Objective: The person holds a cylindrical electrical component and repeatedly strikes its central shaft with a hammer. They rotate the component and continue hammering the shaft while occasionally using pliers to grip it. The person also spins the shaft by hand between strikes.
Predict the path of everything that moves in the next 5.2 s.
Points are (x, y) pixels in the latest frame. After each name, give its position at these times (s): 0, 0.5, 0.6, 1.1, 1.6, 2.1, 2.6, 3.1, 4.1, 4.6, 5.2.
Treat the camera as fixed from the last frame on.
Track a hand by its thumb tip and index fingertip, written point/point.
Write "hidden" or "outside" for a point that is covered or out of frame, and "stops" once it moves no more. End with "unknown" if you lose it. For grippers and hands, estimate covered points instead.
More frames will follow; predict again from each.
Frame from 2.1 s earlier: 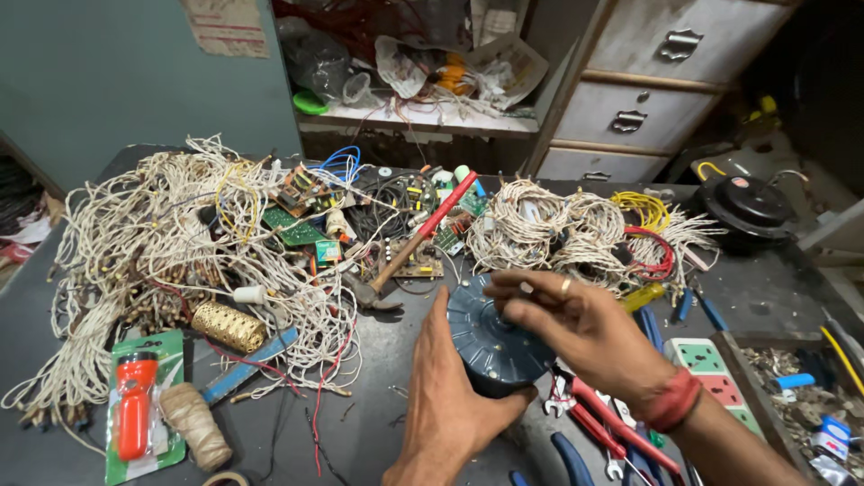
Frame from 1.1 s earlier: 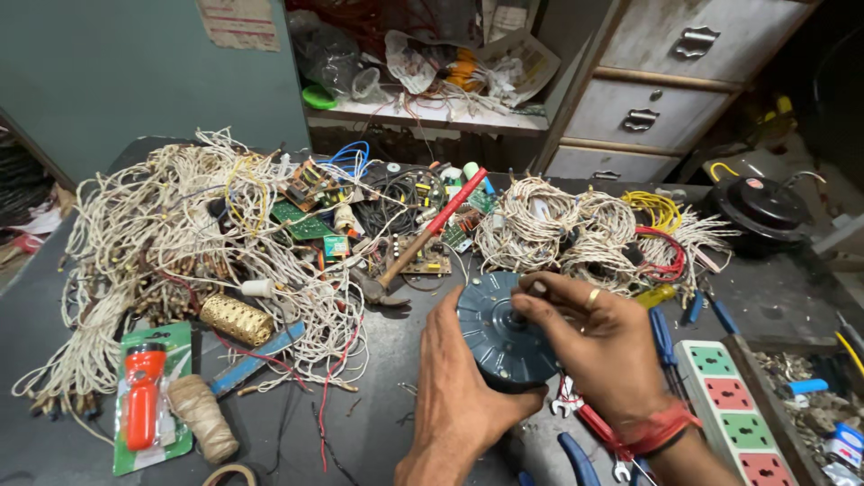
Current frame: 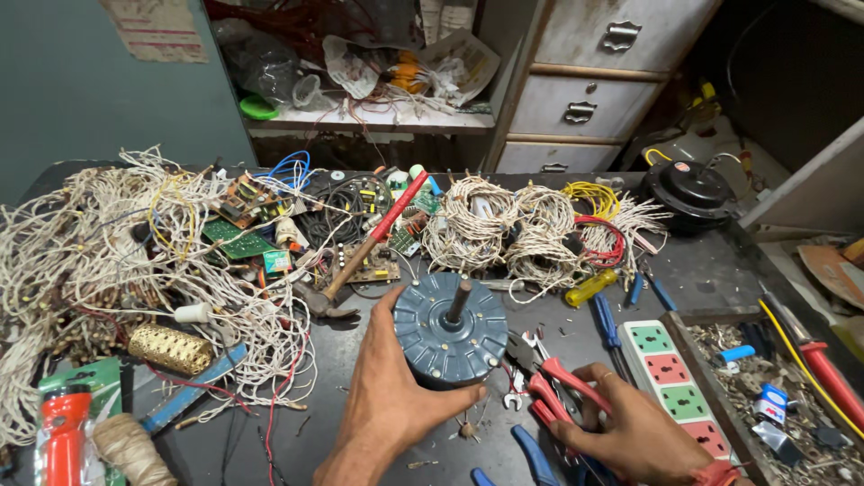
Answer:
red-handled pliers: (551, 382) (542, 386) (544, 381) (652, 357) (522, 358) (544, 394) (479, 357) (563, 267) (549, 368) (550, 377) (544, 408)
right hand: (551, 430)/(575, 378) (535, 413)/(545, 406) (532, 410)/(547, 402) (649, 373)/(641, 357) (536, 368)/(527, 354) (539, 403)/(522, 375) (474, 430)/(467, 417) (563, 312)/(564, 295) (602, 392)/(563, 380) (549, 402)/(563, 367) (461, 303)/(451, 279)

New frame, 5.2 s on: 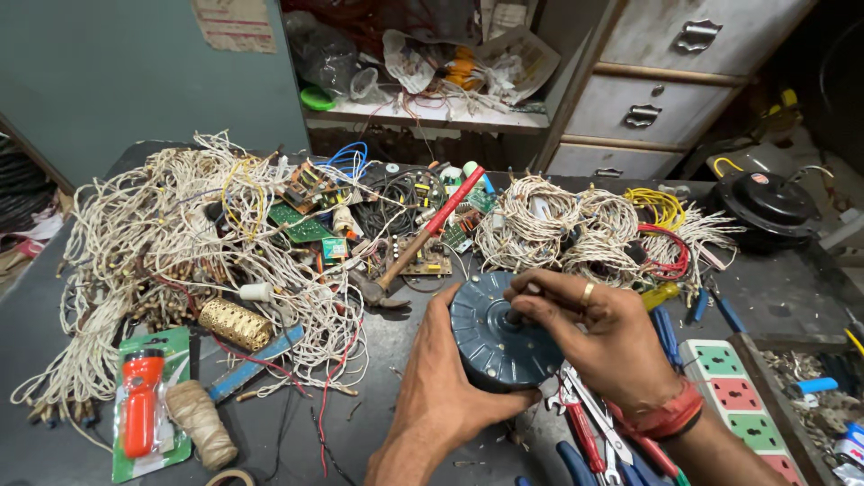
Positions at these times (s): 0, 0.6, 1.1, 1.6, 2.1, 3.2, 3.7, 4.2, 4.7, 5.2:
left hand: (531, 394)/(453, 283) (531, 390)/(451, 281) (531, 393)/(451, 282) (537, 393)/(447, 287) (543, 390)/(449, 288) (547, 385)/(451, 296) (547, 385)/(450, 295) (549, 384)/(448, 292) (561, 365)/(459, 286) (494, 341)/(448, 297)
right hand: (530, 304)/(519, 279) (525, 305)/(515, 278) (524, 310)/(512, 285) (512, 296)/(544, 267) (526, 308)/(527, 281) (523, 307)/(513, 277) (505, 295)/(506, 275) (504, 225)/(489, 271) (507, 238)/(495, 294) (542, 219)/(516, 252)

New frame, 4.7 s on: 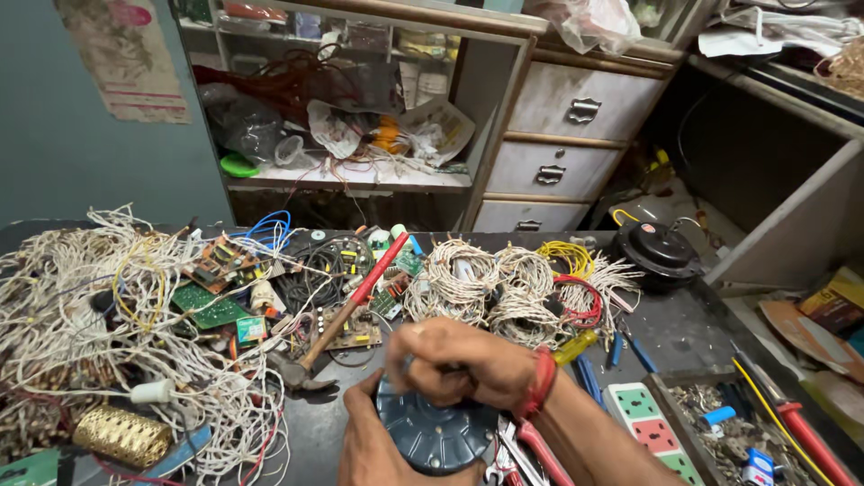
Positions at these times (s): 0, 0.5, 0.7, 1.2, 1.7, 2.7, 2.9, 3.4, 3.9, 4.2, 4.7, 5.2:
blue-grey motor with shaft: (436, 417) (423, 404) (417, 414) (423, 412) (425, 411) (421, 412) (416, 417) (420, 414) (422, 413) (417, 411) (424, 413) (426, 409)
left hand: (482, 440)/(375, 365) (420, 416)/(370, 373) (400, 406)/(371, 371) (466, 462)/(368, 367) (466, 469)/(369, 376) (466, 471)/(360, 376) (469, 477)/(361, 374) (468, 473)/(360, 368) (468, 467)/(364, 370) (460, 466)/(361, 369) (471, 464)/(365, 369) (466, 462)/(366, 371)
right hand: (408, 324)/(403, 381) (449, 293)/(427, 328) (431, 338)/(414, 353) (442, 383)/(431, 357) (437, 373)/(428, 347) (436, 395)/(431, 367) (430, 388)/(454, 368) (437, 394)/(436, 365) (444, 388)/(435, 363) (433, 387)/(444, 355) (449, 390)/(438, 368) (431, 358)/(439, 381)

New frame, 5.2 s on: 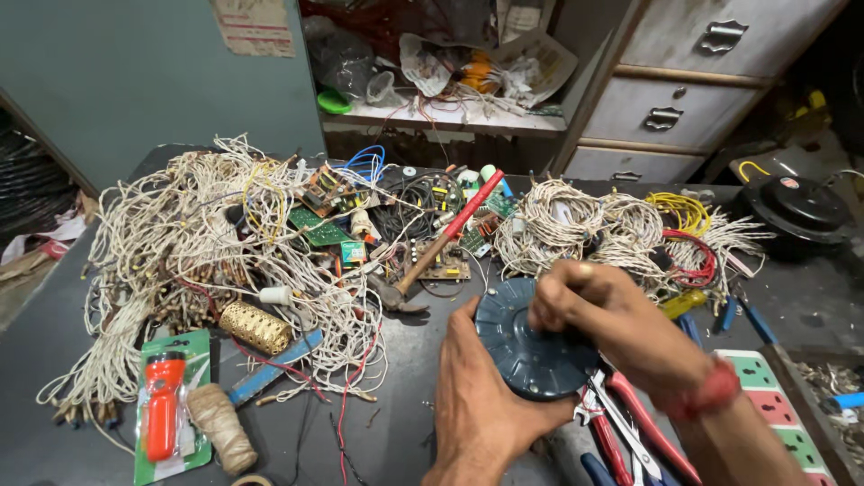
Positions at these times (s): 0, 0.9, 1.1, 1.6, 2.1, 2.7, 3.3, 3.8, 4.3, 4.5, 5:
blue-grey motor with shaft: (535, 340) (536, 342) (535, 349) (536, 347) (542, 347) (538, 351) (538, 354) (539, 350) (538, 348) (545, 363) (545, 356)
left hand: (574, 395)/(475, 298) (573, 406)/(473, 281) (567, 401)/(485, 291) (575, 394)/(481, 292) (553, 328)/(557, 294) (558, 326)/(557, 300) (573, 328)/(570, 307) (569, 325)/(571, 302) (697, 330)/(594, 337) (673, 314)/(571, 349) (630, 310)/(598, 317)
right hand: (551, 290)/(553, 314) (577, 371)/(589, 312) (578, 377)/(591, 327) (595, 370)/(595, 326) (586, 373)/(589, 328) (587, 370)/(589, 326) (542, 408)/(571, 336) (541, 408)/(572, 332) (568, 418)/(586, 337) (560, 418)/(583, 346) (571, 417)/(590, 333)

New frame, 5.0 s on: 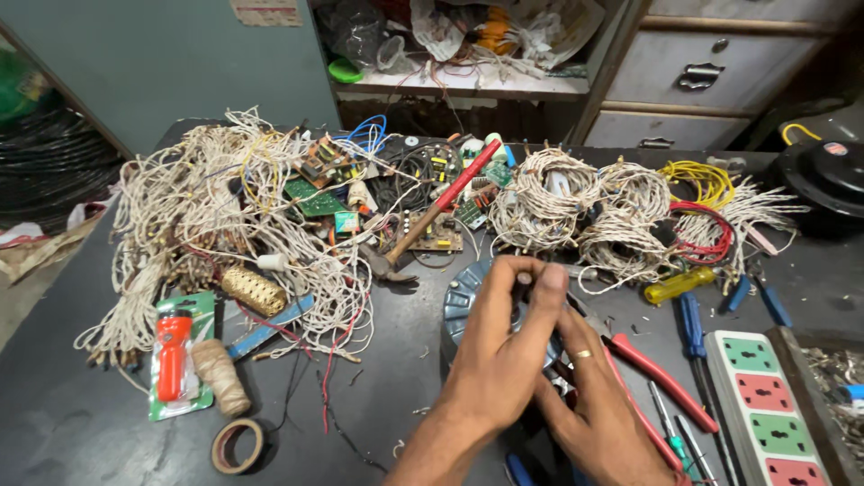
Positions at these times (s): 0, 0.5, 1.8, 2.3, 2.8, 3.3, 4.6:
red-handled pliers: (621, 358) (621, 358) (615, 351) (619, 362) (661, 338) (615, 309) (605, 294)
left hand: (559, 279)/(546, 287) (586, 257)/(526, 325) (536, 388)/(436, 261) (530, 395)/(440, 259) (529, 395)/(440, 258) (527, 389)/(441, 258) (541, 368)/(456, 260)
right hand: (537, 384)/(560, 305) (524, 383)/(552, 307) (584, 371)/(619, 324) (615, 381)/(639, 354) (656, 367)/(653, 333) (645, 356)/(624, 255) (627, 330)/(614, 266)

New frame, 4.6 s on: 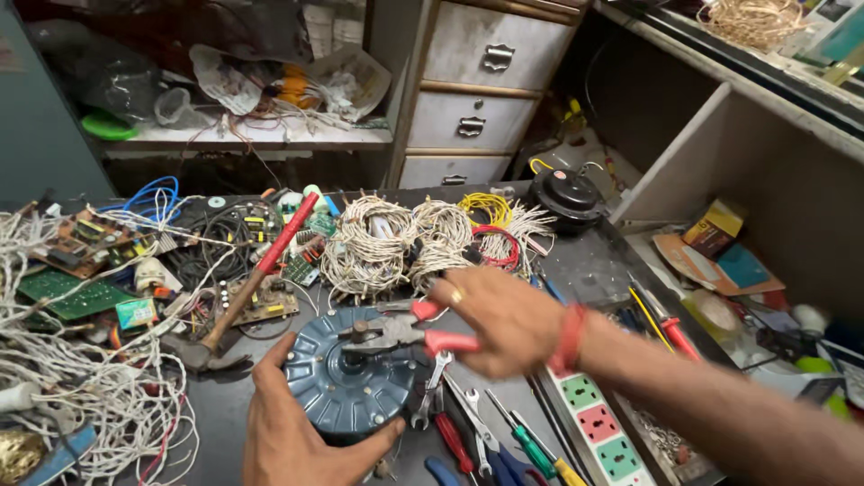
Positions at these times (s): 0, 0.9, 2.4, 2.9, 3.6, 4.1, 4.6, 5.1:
blue-grey motor with shaft: (351, 374) (343, 374) (335, 365) (334, 355) (334, 364) (344, 365) stops
red-handled pliers: (432, 327) (411, 294) (430, 334) (422, 316) (423, 368) (508, 349) (435, 335) (475, 314)
left hand: (389, 418)/(279, 330) (380, 427)/(274, 335) (369, 414)/(269, 334) (370, 401)/(268, 331) (382, 413)/(270, 334) stops
right hand: (454, 356)/(431, 301) (429, 309)/(392, 273) (448, 362)/(431, 297) (446, 350)/(409, 292) (437, 423)/(446, 343) (524, 410)/(515, 337) (436, 369)/(431, 311) (483, 338)/(474, 290)

